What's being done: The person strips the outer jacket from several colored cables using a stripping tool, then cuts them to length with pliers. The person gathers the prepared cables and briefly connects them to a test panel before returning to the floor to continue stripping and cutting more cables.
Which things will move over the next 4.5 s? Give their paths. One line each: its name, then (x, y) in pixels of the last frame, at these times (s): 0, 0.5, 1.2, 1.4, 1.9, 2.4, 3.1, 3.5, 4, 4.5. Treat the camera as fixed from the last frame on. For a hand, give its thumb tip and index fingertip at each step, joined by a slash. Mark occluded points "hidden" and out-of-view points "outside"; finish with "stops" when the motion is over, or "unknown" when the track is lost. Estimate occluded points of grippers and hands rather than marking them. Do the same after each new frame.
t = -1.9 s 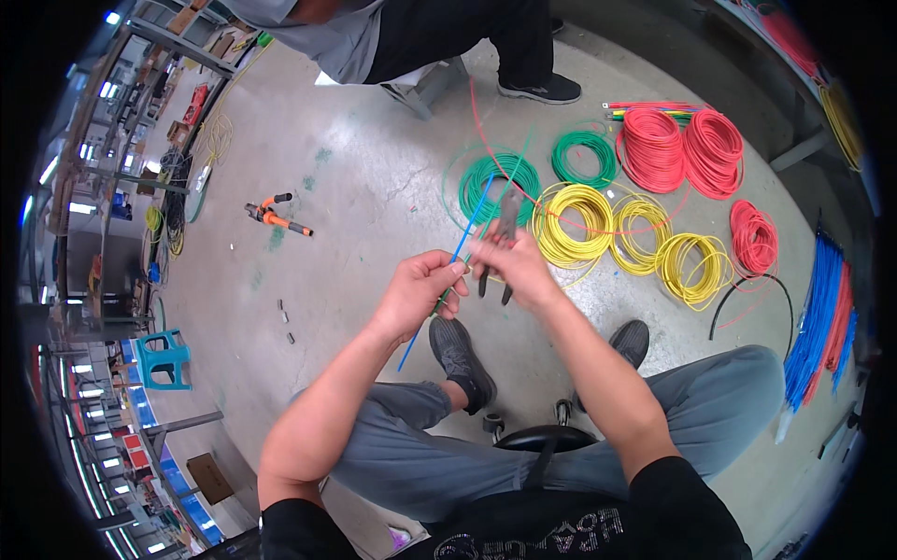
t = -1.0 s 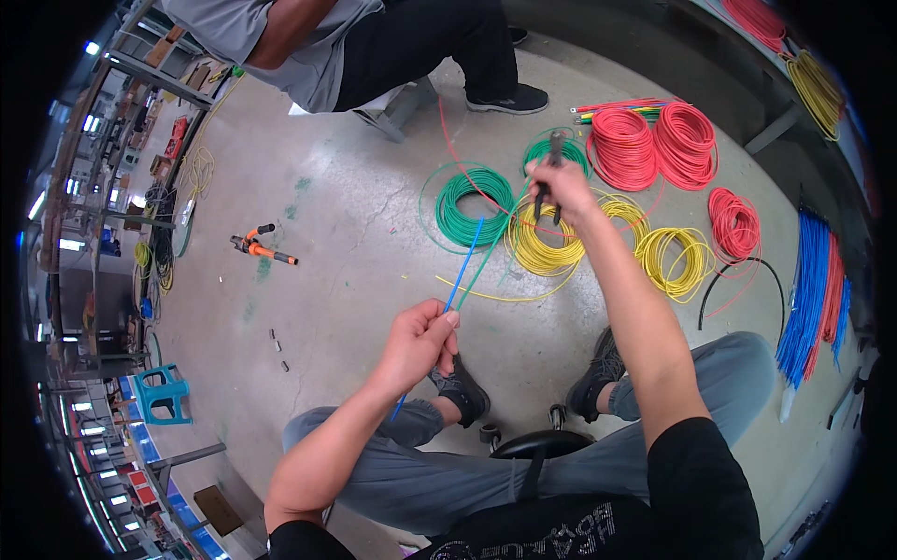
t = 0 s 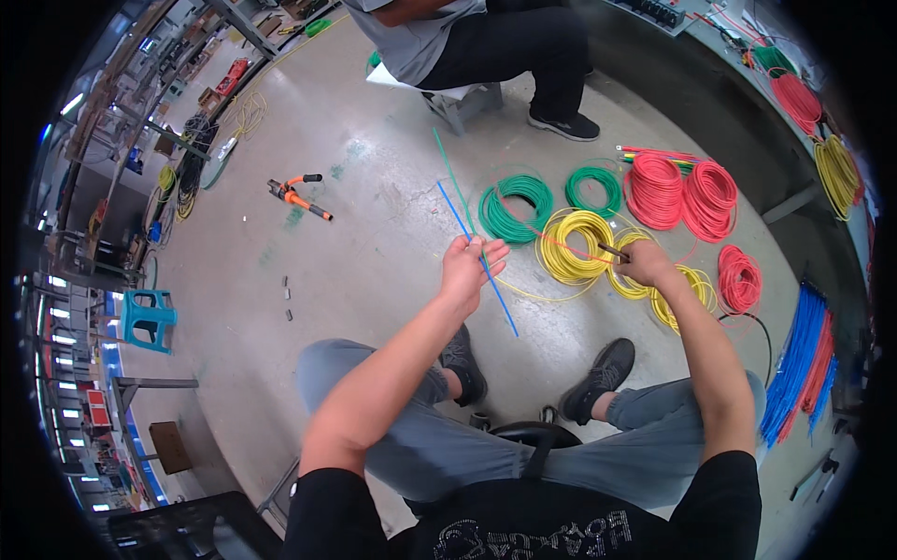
dark cutting pliers: (617, 253) (609, 294) (590, 252) (584, 255) (593, 263) (582, 287) (556, 297) (547, 298) (540, 254) (565, 261)
short blue cable: (479, 255) (512, 266) (554, 286) (553, 284) (488, 242) (460, 183) (409, 153) (417, 158) (404, 144) (397, 166)
green cable piece: (462, 203) (489, 233) (529, 192) (527, 193) (561, 183) (517, 190) (485, 211) (491, 218) (472, 177) (458, 179)
red cable piece: (504, 188) (484, 217) (478, 181) (469, 193) (474, 193) (485, 189) (468, 221) (475, 228) (465, 186) (464, 182)
left hand: (480, 240)/(485, 242) (508, 250)/(514, 252) (561, 283)/(568, 284) (563, 285)/(569, 284) (502, 233)/(507, 225) (470, 170)/(486, 166) (437, 147)/(441, 121) (443, 146)/(454, 129) (422, 119)/(436, 107) (407, 132)/(428, 121)
right hand: (621, 273)/(626, 266) (606, 313)/(614, 310) (564, 266)/(570, 266) (563, 270)/(566, 268) (577, 278)/(581, 281) (573, 298)/(577, 294) (547, 306)/(559, 307) (539, 308)/(548, 303) (529, 264)/(539, 257) (568, 269)/(575, 262)

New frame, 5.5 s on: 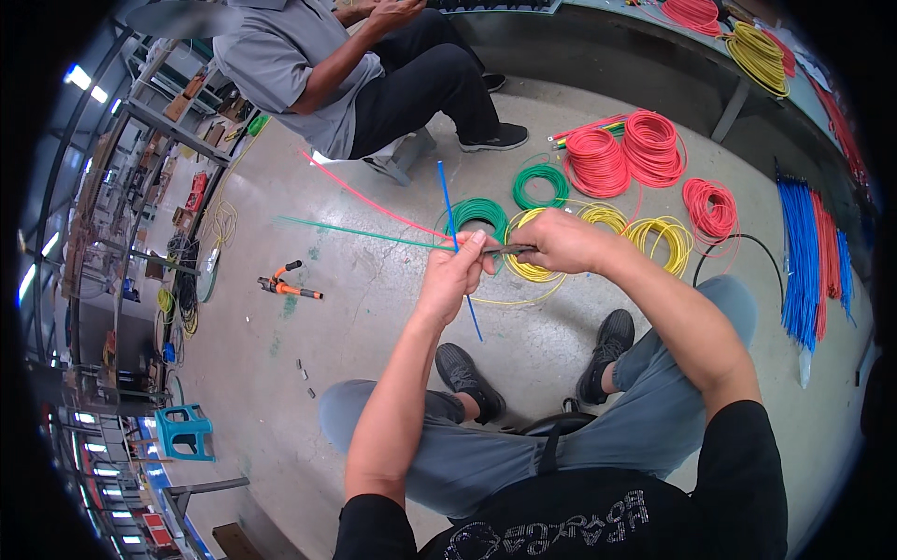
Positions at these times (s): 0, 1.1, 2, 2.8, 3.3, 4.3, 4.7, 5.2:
dark cutting pliers: (519, 249) (495, 314) (489, 312) (493, 312) (503, 319) (539, 218) (530, 264) (594, 219)
short blue cable: (457, 249) (431, 273) (439, 276) (444, 278) (460, 288) (495, 305) (513, 338) (455, 289)
green cable piece: (385, 237) (359, 258) (369, 268) (364, 274) (393, 285) (476, 237) (524, 280) (587, 204)
red cable piece: (388, 213) (372, 235) (375, 241) (376, 247) (396, 256) (494, 239) (522, 273) (569, 247)
left hand: (478, 234)/(492, 246) (452, 260)/(463, 269) (461, 270)/(469, 277) (464, 273)/(473, 280) (479, 280)/(488, 288) (514, 299)/(500, 320) (536, 336)/(517, 352) (475, 283)/(490, 298)
right hand: (525, 261)/(530, 252) (486, 327)/(481, 318) (479, 321)/(477, 307) (480, 316)/(477, 321) (481, 312)/(486, 326) (508, 250)/(532, 223) (517, 287)/(530, 287) (558, 237)/(566, 249)

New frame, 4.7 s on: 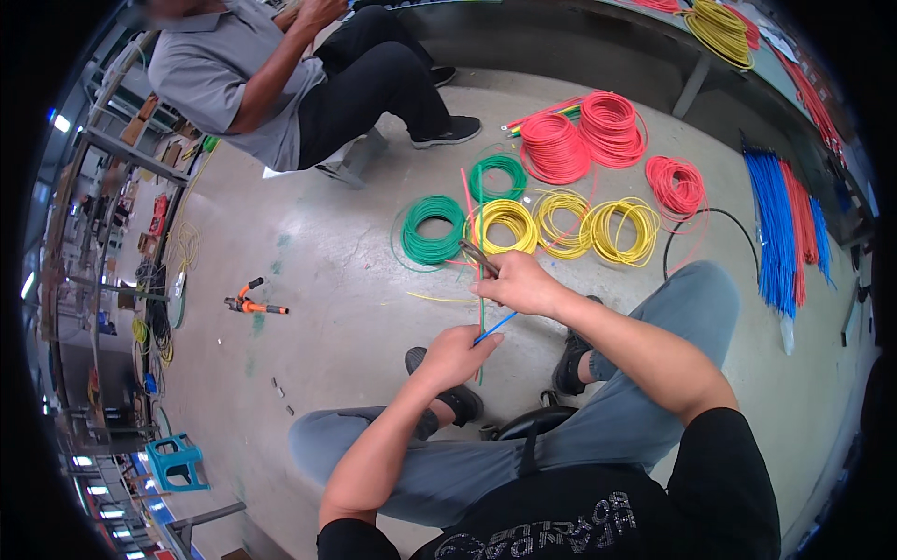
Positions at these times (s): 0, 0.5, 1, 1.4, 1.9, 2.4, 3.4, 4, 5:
dark cutting pliers: (485, 263) (549, 211) (480, 289) (508, 267) (534, 267) (502, 281) (543, 215) (507, 271) (532, 271)
short blue cable: (476, 340) (408, 298) (440, 283) (430, 299) (444, 315) (320, 292) (402, 304) (440, 319) (466, 357)
green cable piece: (481, 280) (540, 196) (470, 301) (492, 275) (460, 310) (319, 258) (404, 250) (426, 242) (471, 324)
red cable piece: (478, 273) (524, 243) (461, 295) (433, 284) (449, 311) (320, 289) (402, 304) (432, 304) (470, 351)
yellow cable: (455, 300) (455, 300) (455, 300) (455, 300) (455, 300) (450, 298) (444, 185) (405, 254) (497, 322)
left hand: (499, 336)/(482, 354) (428, 291)/(446, 303) (451, 266)/(466, 273) (436, 261)/(447, 278) (455, 286)/(467, 299) (310, 258)/(334, 265) (401, 262)/(414, 262) (422, 254)/(450, 258) (488, 337)/(496, 348)
right hand: (473, 289)/(487, 287) (511, 233)/(521, 245) (464, 318)/(481, 319) (483, 284)/(499, 294) (511, 272)/(515, 285) (506, 291)/(505, 283) (519, 232)/(530, 231) (490, 296)/(499, 296) (509, 263)/(507, 271)

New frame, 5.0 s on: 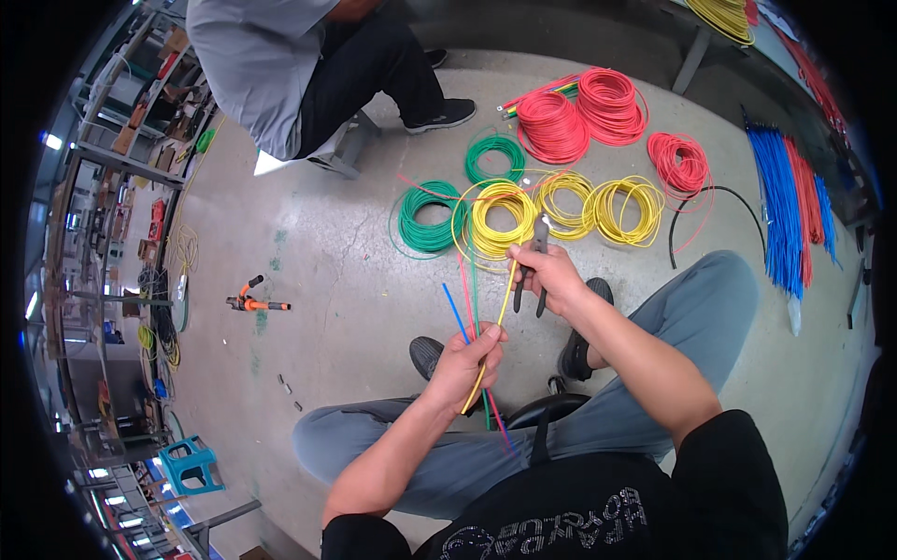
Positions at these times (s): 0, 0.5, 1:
dark cutting pliers: (537, 256) (539, 212) (493, 265)
short blue cable: (471, 350) (458, 372) (469, 362)
green cable piece: (475, 315) (464, 336) (472, 327)
red cable piece: (475, 343) (467, 378) (474, 361)
yellow cable: (500, 319) (486, 337) (481, 350)
left hand: (494, 328)/(502, 339) (481, 350)/(489, 362) (492, 333)/(499, 346)
right hand: (512, 249)/(511, 257) (514, 208)/(520, 220) (467, 275)/(478, 280)

